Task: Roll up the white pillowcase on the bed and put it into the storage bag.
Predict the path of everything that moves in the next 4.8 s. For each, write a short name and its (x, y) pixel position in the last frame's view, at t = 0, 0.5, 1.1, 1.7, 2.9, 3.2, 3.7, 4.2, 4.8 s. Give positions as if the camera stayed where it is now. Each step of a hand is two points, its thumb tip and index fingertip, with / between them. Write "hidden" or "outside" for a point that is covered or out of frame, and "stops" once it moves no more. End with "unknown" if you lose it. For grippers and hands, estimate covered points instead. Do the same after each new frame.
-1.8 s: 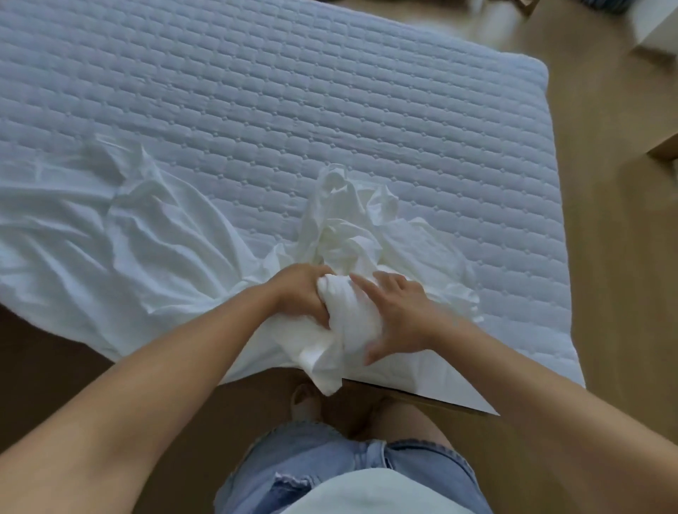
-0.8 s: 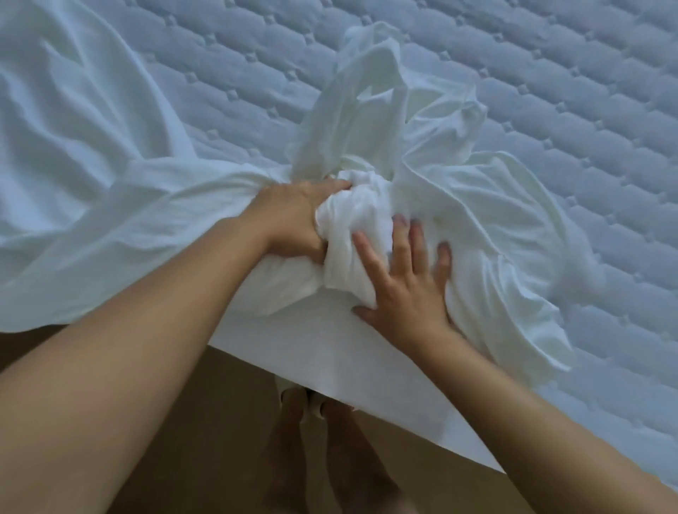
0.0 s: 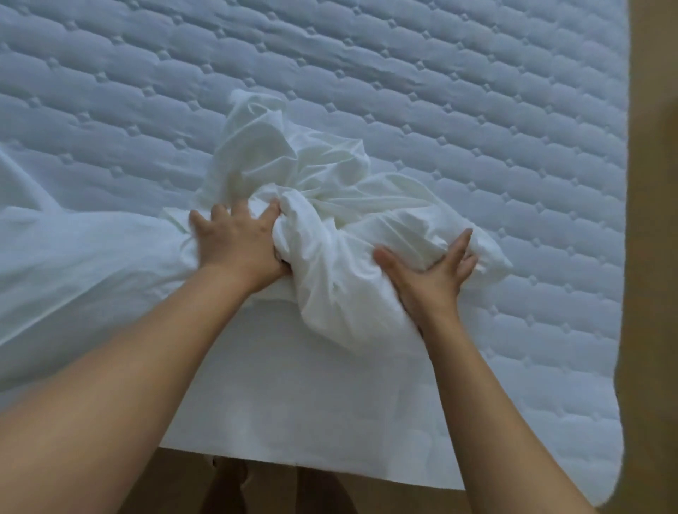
white pillowcase: (312, 233) (216, 214) (174, 209) (56, 279) outside outside outside outside outside
left hand: (299, 252)/(278, 193) (211, 283)/(168, 162) (216, 190)/(234, 177) outside/(69, 170) (69, 393)/outside (3, 386)/outside outside outside outside
right hand: (374, 250)/(467, 227) (236, 189)/(239, 195) (141, 275)/(137, 258) (52, 312)/(96, 254) (23, 284)/(154, 195) outside outside outside outside

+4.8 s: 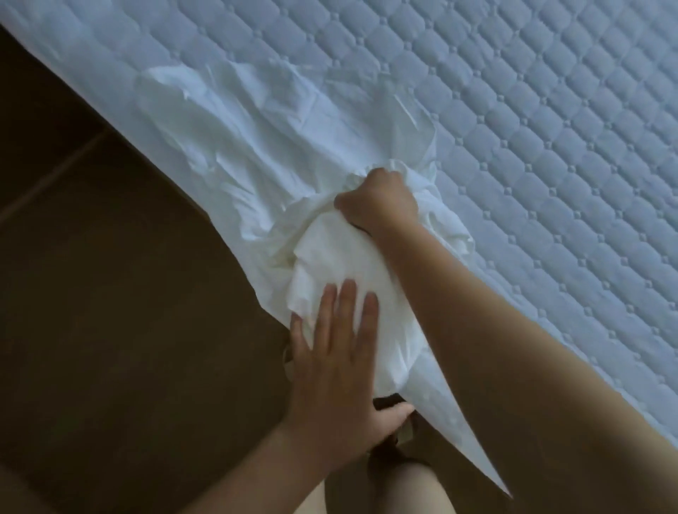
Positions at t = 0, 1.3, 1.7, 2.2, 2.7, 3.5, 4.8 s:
white pillowcase: (334, 228) (298, 111) (284, 79) (281, 33) (267, 20) outside (318, 24)
left hand: (411, 409)/(370, 293) (323, 127)/(302, 88) (299, 51)/(294, 62) (294, 71)/(265, 3) (261, 18)/outside outside outside
right hand: (348, 193)/(363, 185) (285, 36)/(304, 40) (287, 41)/(304, 27) outside outside outside outside/(416, 5)

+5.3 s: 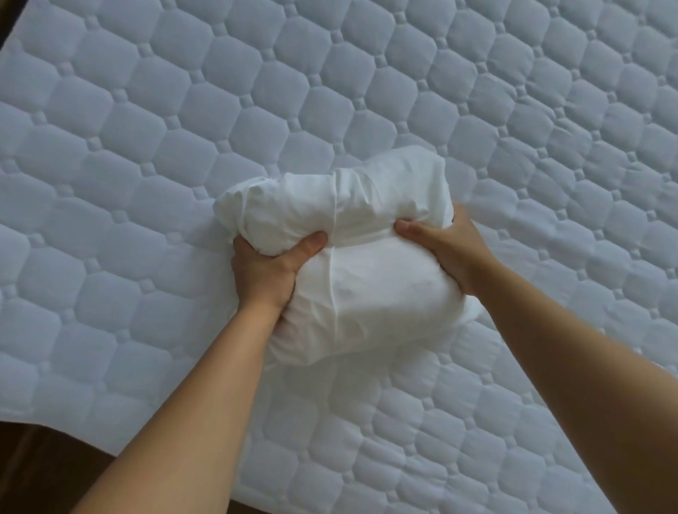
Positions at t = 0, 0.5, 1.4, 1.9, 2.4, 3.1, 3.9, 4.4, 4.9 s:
white pillowcase: (350, 254) (375, 389) hidden hidden outside outside outside outside hidden
left hand: (326, 232)/(271, 224) (319, 359)/(308, 322) unknown
right hand: (390, 225)/(418, 203) (433, 354)/(461, 334) unknown

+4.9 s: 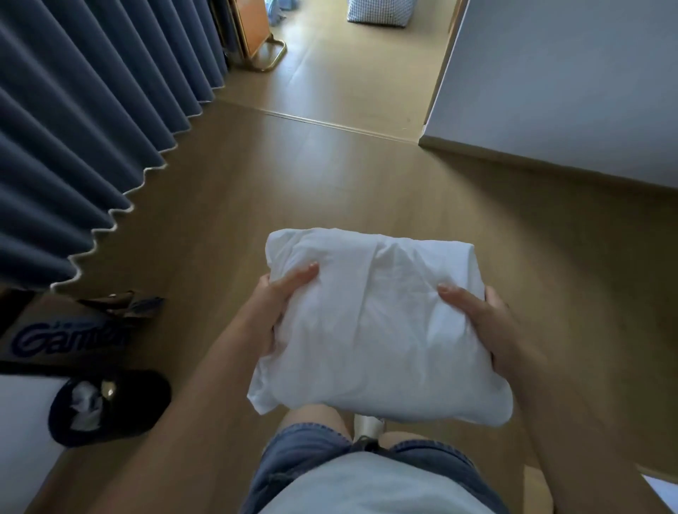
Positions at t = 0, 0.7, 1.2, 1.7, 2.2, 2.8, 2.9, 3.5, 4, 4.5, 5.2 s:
white pillowcase: (378, 323) (373, 95) (381, 5) outside outside outside outside outside outside outside outside
houndstooth storage bag: (379, 11) (379, 11) (379, 11) (379, 11) (379, 11) (379, 11) (379, 11) (379, 11) (379, 11) (379, 19) outside
left hand: (322, 259)/(305, 269) (339, 17)/(335, 35) outside outside outside outside outside outside outside outside outside
right hand: (434, 286)/(445, 287) (404, 26)/(417, 51) outside outside outside outside outside outside outside outside outside

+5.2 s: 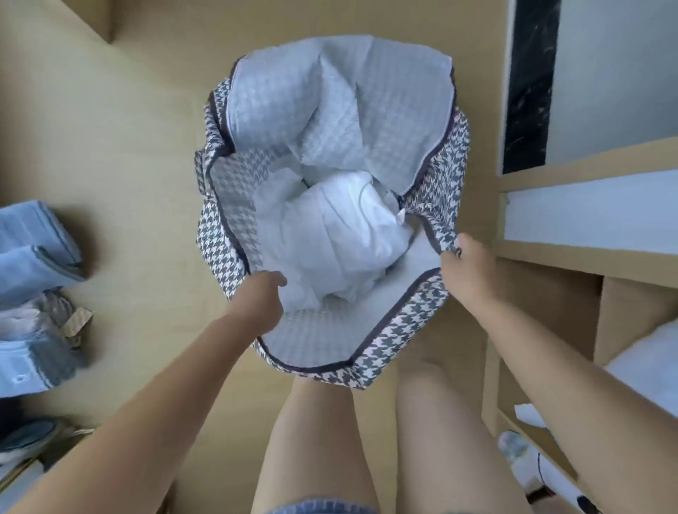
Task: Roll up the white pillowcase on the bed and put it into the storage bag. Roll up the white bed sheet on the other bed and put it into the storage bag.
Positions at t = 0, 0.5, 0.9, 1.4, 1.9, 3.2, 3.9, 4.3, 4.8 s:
houndstooth storage bag: (334, 207) (374, 230) (483, 336) outside hidden hidden hidden hidden hidden
left hand: (261, 294)/(280, 273) (347, 331)/(372, 311) (490, 461)/(481, 426) outside outside outside outside outside outside
right hand: (455, 254)/(456, 259) (485, 349)/(480, 348) (524, 507)/outside outside outside outside outside outside outside

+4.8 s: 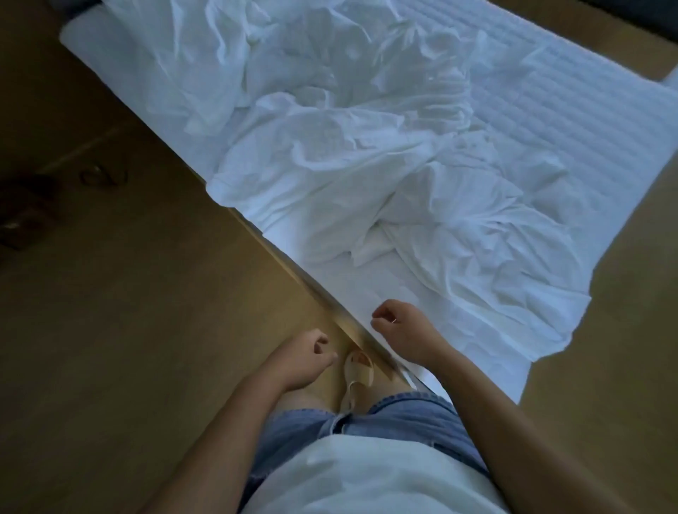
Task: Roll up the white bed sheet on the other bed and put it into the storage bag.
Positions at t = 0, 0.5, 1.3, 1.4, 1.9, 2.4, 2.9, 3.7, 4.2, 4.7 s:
white bed sheet: (371, 159) (371, 159) (371, 159) (371, 159) (355, 167) (360, 103) (368, 100) (370, 99) (379, 100) (370, 89)
left hand: (336, 350)/(328, 335) (288, 180)/(283, 162) (298, 181)/(301, 176) (292, 188)/(299, 174) (293, 140)/(293, 154) outside outside/(349, 10) outside outside (353, 41)/outside
right hand: (374, 318)/(371, 320) (312, 171)/(321, 165) (303, 182)/(311, 171) (310, 197)/(308, 173) (334, 112)/(329, 115) outside/(348, 4) (336, 0)/outside outside outside outside/(348, 2)

